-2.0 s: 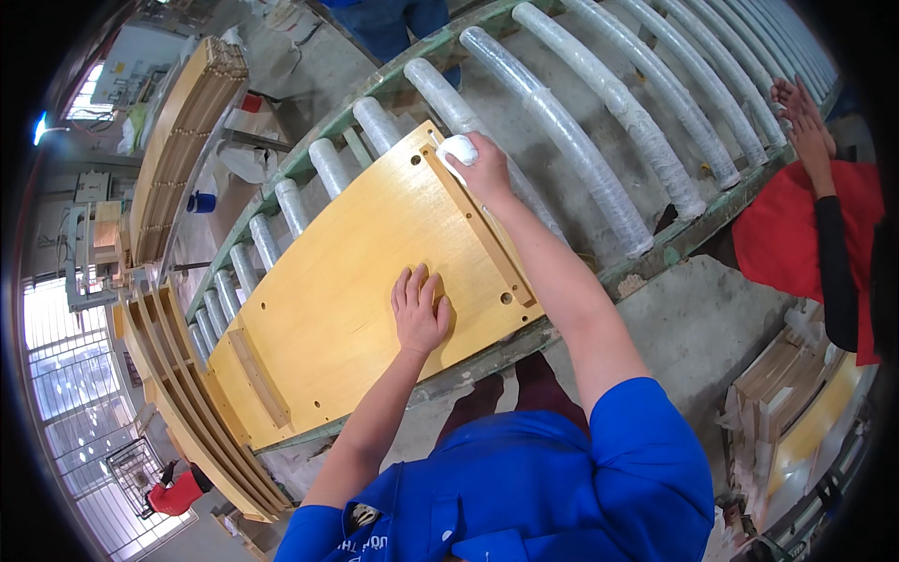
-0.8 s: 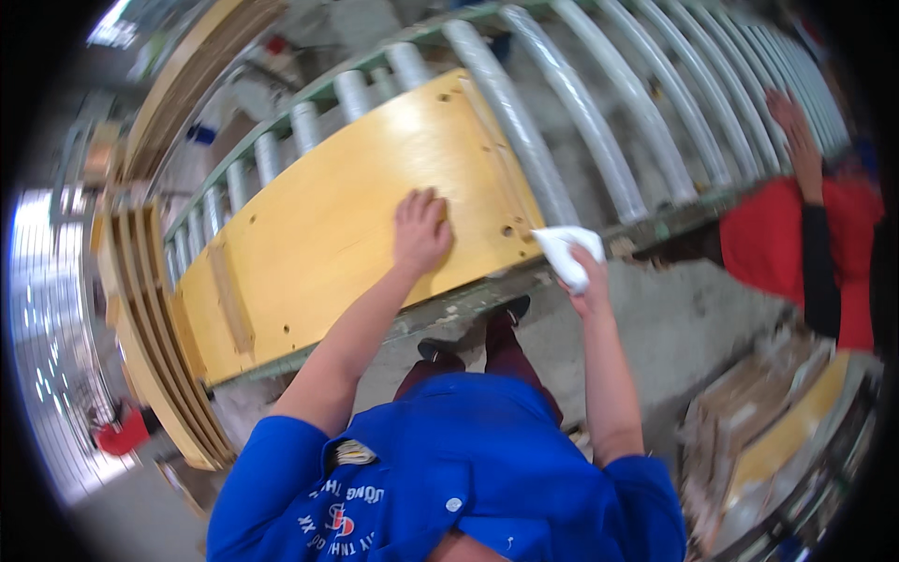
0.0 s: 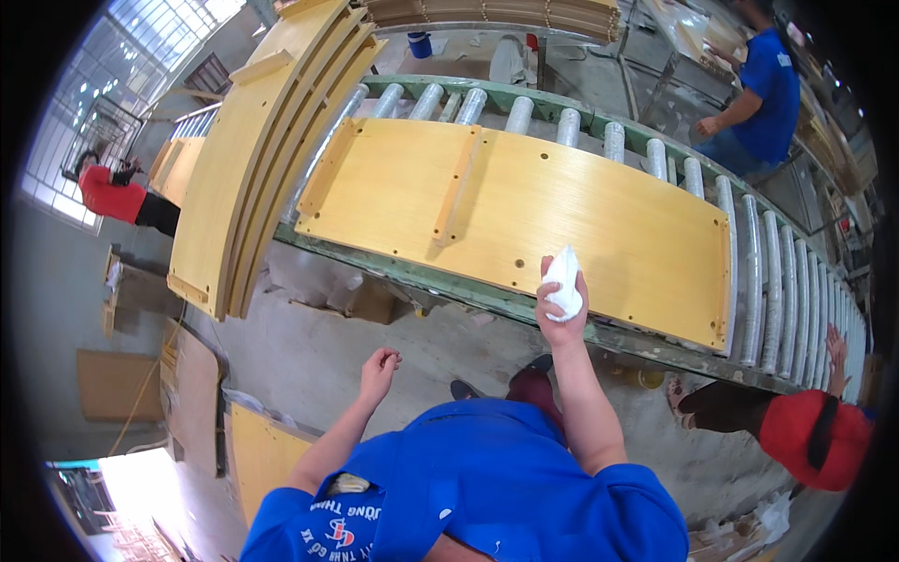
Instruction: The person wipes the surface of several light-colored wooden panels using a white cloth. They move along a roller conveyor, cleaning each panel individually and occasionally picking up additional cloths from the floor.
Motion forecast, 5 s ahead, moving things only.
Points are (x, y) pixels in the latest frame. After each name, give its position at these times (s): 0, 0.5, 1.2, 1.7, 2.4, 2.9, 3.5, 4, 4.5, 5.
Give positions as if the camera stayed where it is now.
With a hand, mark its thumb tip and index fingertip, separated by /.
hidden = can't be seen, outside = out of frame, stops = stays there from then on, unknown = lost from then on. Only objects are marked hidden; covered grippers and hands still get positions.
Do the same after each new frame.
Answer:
white cloth-like glue bag: (563, 284) (504, 171) (478, 179) (458, 252) (505, 160) (500, 152) (484, 213) (473, 254) (491, 219) (326, 174)
left hand: (396, 352)/(400, 349) (395, 225)/(396, 214) (410, 218)/(410, 199) (413, 215)/(413, 196) (414, 219)/(415, 200) (413, 220)/(413, 200) (415, 217)/(415, 197) (418, 216)/(417, 196) (423, 221)/(420, 202) (389, 232)/(394, 213)
right hand: (585, 272)/(556, 252) (497, 165)/(506, 162) (471, 178)/(487, 175) (447, 250)/(462, 249) (497, 152)/(514, 152) (491, 148)/(507, 149) (473, 209)/(490, 210) (463, 249)/(479, 248) (500, 204)/(485, 198) (319, 172)/(328, 167)

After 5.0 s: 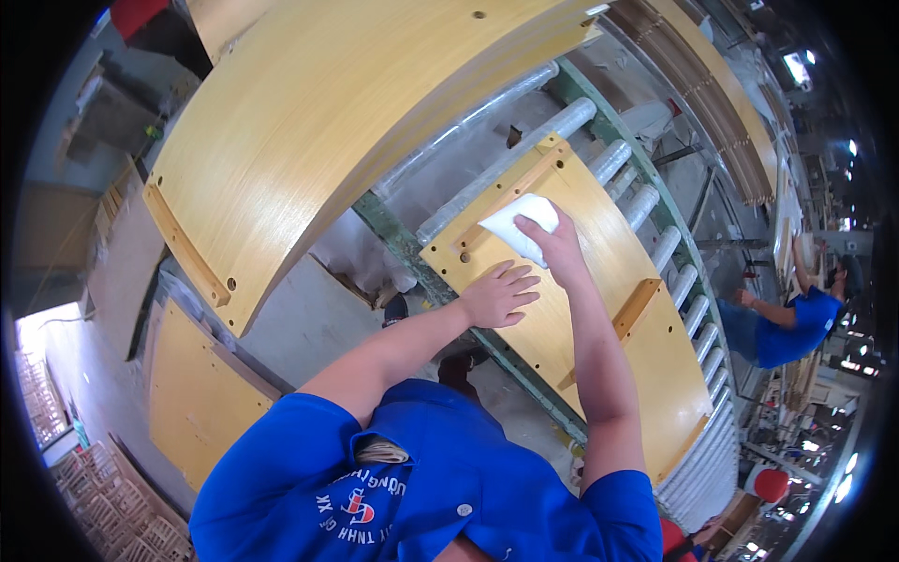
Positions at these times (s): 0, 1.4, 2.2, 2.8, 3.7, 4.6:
white cloth-like glue bag: (521, 223) (563, 120) (546, 138) (514, 165) (449, 227) (468, 271)
left hand: (524, 315)/(539, 294) (526, 320)/(539, 296) (527, 319)/(540, 296) (527, 317)/(538, 294) (349, 345)/(353, 342) (339, 342)/(339, 339)
right hand: (520, 221)/(522, 207) (554, 124)/(566, 115) (538, 141)/(551, 135) (503, 169)/(517, 160) (437, 234)/(456, 214) (456, 274)/(474, 260)

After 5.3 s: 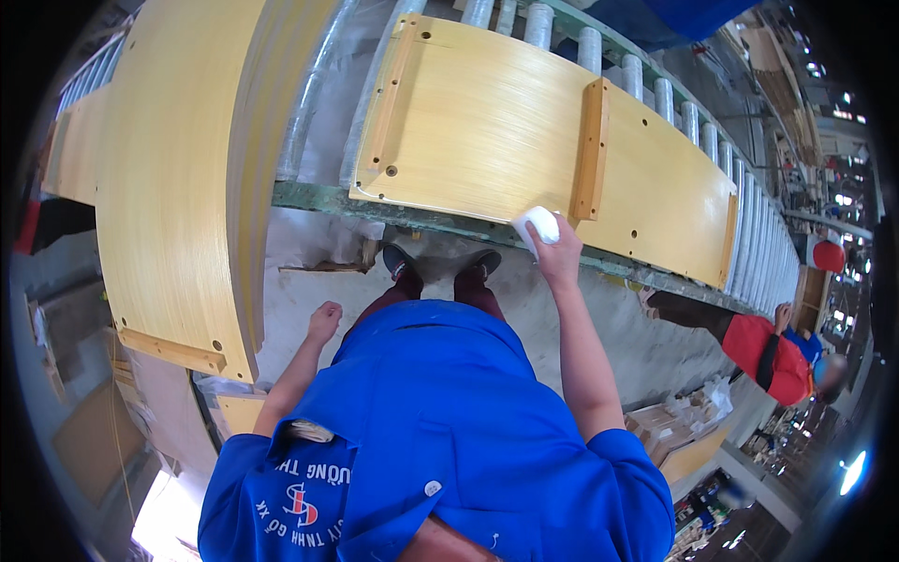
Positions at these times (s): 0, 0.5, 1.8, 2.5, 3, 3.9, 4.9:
white cloth-like glue bag: (538, 226) (558, 234) (655, 271) (688, 285) (704, 292) (718, 300) (683, 336)
light wooden panel with three battens: (639, 173) (639, 173) (639, 173) (639, 173) (639, 173) (644, 185) (704, 219)
left hand: (344, 304)/(344, 305) (346, 294)/(346, 295) (415, 265)/(407, 267) (470, 272)/(460, 275) (487, 269)/(475, 269) (549, 187)/(534, 184) (705, 245)/(688, 238)
right hand: (529, 224)/(542, 214) (552, 231)/(561, 228) (656, 265)/(659, 266) (690, 281)/(690, 284) (707, 287)/(706, 291) (724, 293)/(722, 298) (691, 338)/(693, 320)

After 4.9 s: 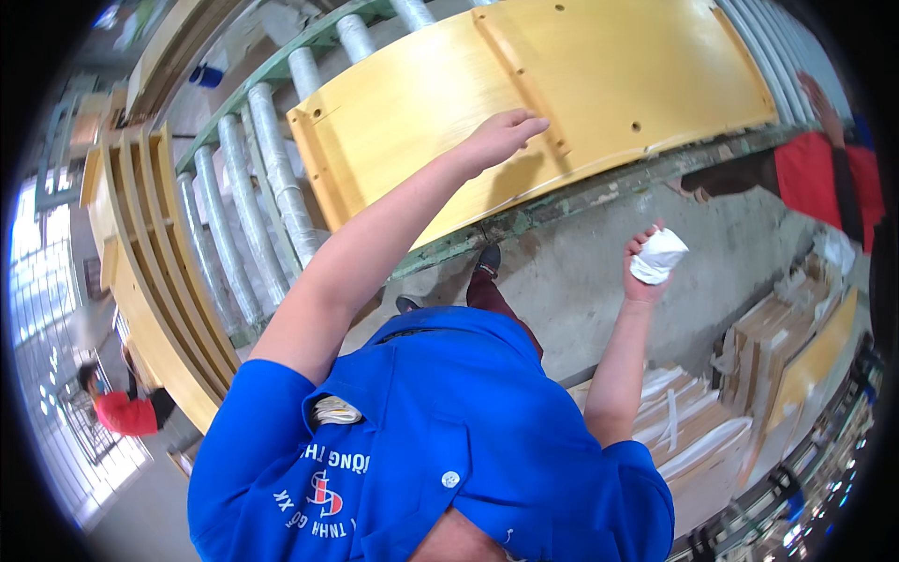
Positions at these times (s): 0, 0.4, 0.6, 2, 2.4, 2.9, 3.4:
white cloth-like glue bag: (657, 256) (534, 295) (511, 305) (742, 425) (742, 441) (760, 452) (780, 409)
light wooden panel with three battens: (590, 67) (678, 25) (678, 25) (678, 25) (678, 25) (678, 25) hidden
left hand: (543, 125)/(536, 130) (442, 287)/(443, 293) (422, 295)/(420, 304) (710, 253)/(707, 240) (791, 364)/(793, 360) (781, 402)/(787, 394) (779, 407)/(778, 405)
right hand: (675, 252)/(665, 222) (558, 289)/(531, 271) (535, 295)/(499, 282) (746, 432)/(759, 407) (740, 450)/(758, 429) (753, 463)/(769, 445) (770, 422)/(778, 417)

